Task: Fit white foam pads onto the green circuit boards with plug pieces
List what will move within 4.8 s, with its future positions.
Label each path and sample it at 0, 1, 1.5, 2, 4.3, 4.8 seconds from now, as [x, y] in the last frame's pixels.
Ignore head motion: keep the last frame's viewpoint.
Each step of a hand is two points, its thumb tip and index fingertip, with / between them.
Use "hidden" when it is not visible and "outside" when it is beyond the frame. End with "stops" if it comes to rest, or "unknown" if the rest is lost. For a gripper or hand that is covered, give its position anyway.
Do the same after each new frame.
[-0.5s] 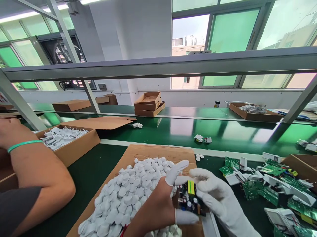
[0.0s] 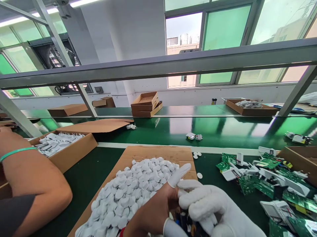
green circuit board with white plug: [191, 223] [179, 231] outside [182, 234] [159, 132] [159, 132]
white foam pad: [208, 223] [201, 228] [204, 230] [206, 232] hidden hidden
right hand: outside outside outside outside/[175, 223] unknown

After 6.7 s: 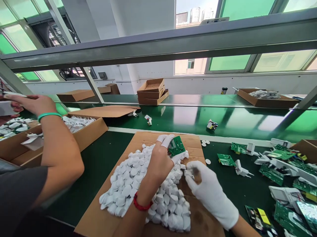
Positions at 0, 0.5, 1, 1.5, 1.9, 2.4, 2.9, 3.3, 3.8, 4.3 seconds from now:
green circuit board with white plug: [176, 147] [193, 168] [200, 168] [201, 174] [202, 178] [196, 171] [208, 169] [202, 175] [206, 162] [200, 169]
white foam pad: [189, 173] [199, 168] [202, 168] [203, 172] [203, 176] [197, 170] hidden hidden hidden hidden
left hand: [178, 152]/[176, 137] [190, 175]/[199, 166] [201, 173]/[205, 148] [200, 176]/[214, 161] [199, 175]/[213, 154] [193, 182]/[200, 146] [194, 174]/[209, 156] [196, 177]/[201, 172] [195, 171]/[198, 147] [198, 163]/[204, 175]
right hand: [190, 172]/[186, 168] [199, 168]/[197, 166] [198, 163]/[191, 157] [195, 170]/[195, 172] [198, 163]/[198, 172] [191, 171]/[202, 177] [193, 168]/[193, 167] [200, 162]/[197, 169] [210, 167]/[207, 146] [208, 165]/[198, 162]

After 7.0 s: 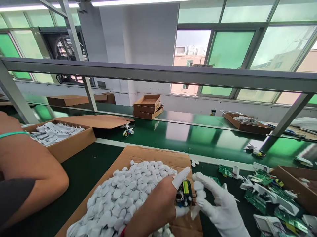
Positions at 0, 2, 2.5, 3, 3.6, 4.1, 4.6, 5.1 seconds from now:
green circuit board with white plug: [185, 194] outside outside [182, 234] [160, 147] [156, 143] stops
green circuit board with white plug: [216, 181] [216, 181] [216, 181] [216, 181] [216, 181] [204, 173] [189, 164] [172, 154]
white foam pad: [199, 189] hidden outside outside hidden hidden hidden hidden
right hand: [196, 196]/[196, 176] outside outside [234, 233]/[192, 209] [211, 170]/[193, 168] [229, 174]/[221, 188] [225, 180]/[213, 177] [173, 212]/[165, 200]

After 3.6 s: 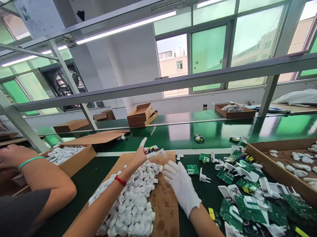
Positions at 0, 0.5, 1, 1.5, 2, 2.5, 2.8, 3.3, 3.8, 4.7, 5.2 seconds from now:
green circuit board with white plug: [193, 169] [178, 164] [163, 158] [145, 152] [152, 170] [157, 182] [160, 185] [161, 192] [163, 187] [164, 179] [161, 182]
white foam pad: hidden hidden hidden hidden hidden [159, 177] [159, 179] [160, 182] [160, 185] [160, 182] [161, 180]
left hand: [158, 151]/[153, 142] [192, 160]/[192, 157] unknown
right hand: [177, 159]/[166, 160] [191, 159]/[186, 171] [185, 164]/[180, 164] [154, 197]/[149, 190] [153, 201]/[148, 204] [161, 182]/[155, 179] [157, 179]/[159, 171] [158, 183]/[160, 184] [153, 181]/[159, 186] [158, 178]/[159, 180] [158, 172]/[161, 183]

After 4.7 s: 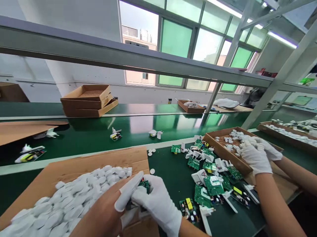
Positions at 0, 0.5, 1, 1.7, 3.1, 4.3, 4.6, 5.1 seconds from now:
green circuit board with white plug: [143, 191] [139, 198] [139, 208] [149, 182] [99, 170] [101, 172] stops
left hand: [136, 196]/[147, 178] [138, 209]/[141, 169] [136, 218]/[148, 175] [135, 201]/[134, 167] [92, 165]/[98, 166] [99, 165]/[101, 169] [100, 165]/[101, 170] [100, 164]/[98, 175]
right hand: [135, 193]/[137, 194] [138, 186]/[141, 199] unknown

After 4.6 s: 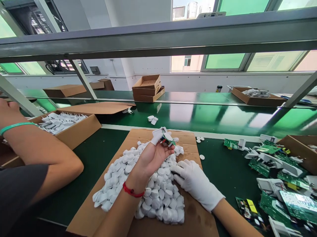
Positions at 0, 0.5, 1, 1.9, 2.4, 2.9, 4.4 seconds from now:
green circuit board with white plug: [167, 140] [168, 140] [172, 147] [189, 166] [199, 183] [201, 198] [210, 208]
white foam pad: hidden [183, 166] [185, 165] [202, 165] [214, 182] [217, 196] [229, 216]
left hand: [166, 133]/[168, 137] [166, 133]/[167, 140] [177, 140]/[178, 143] [193, 179]/[199, 144] [208, 214]/[201, 143] outside/[209, 149] outside/[212, 155]
right hand: [176, 174]/[173, 172] [181, 167]/[181, 168] [185, 165]/[182, 160] [199, 170]/[195, 154] [221, 189]/[205, 176] outside/[202, 189] outside/[200, 183]

